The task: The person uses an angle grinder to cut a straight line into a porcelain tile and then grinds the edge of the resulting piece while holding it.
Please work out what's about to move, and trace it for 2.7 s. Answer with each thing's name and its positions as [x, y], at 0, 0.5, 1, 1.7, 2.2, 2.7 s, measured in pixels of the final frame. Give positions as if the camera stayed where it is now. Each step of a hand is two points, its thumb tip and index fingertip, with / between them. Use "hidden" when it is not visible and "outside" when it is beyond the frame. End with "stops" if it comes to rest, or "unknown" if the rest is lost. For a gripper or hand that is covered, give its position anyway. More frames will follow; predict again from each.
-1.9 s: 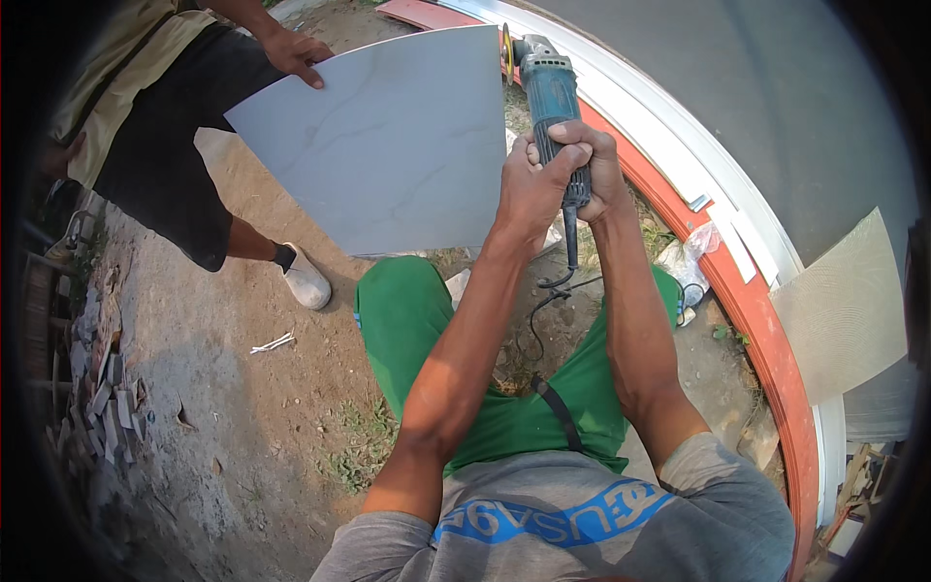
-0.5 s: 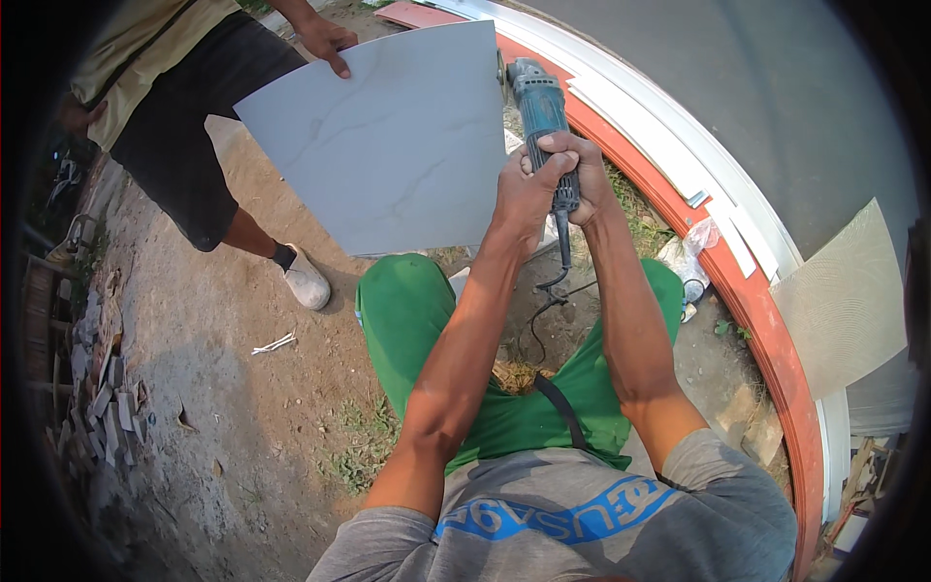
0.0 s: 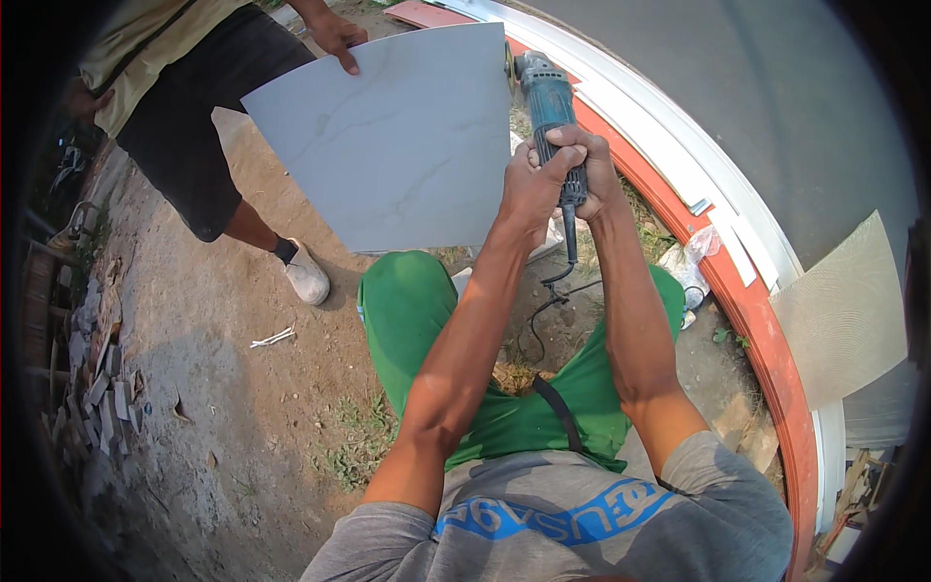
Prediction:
teal angle grinder: [553, 119] [552, 129] [609, 177] [628, 200] [625, 206] [600, 210]
left hand: [577, 150]/[564, 141] [576, 160]/[564, 151] [613, 215]/[613, 202] [645, 195]/[619, 218] [627, 235]/[605, 221] [598, 212]/[599, 223]
right hand: [556, 133]/[540, 145] [556, 144]/[541, 154] [610, 200]/[593, 205] [603, 224]/[614, 231] [602, 223]/[606, 232] [588, 238]/[585, 229]

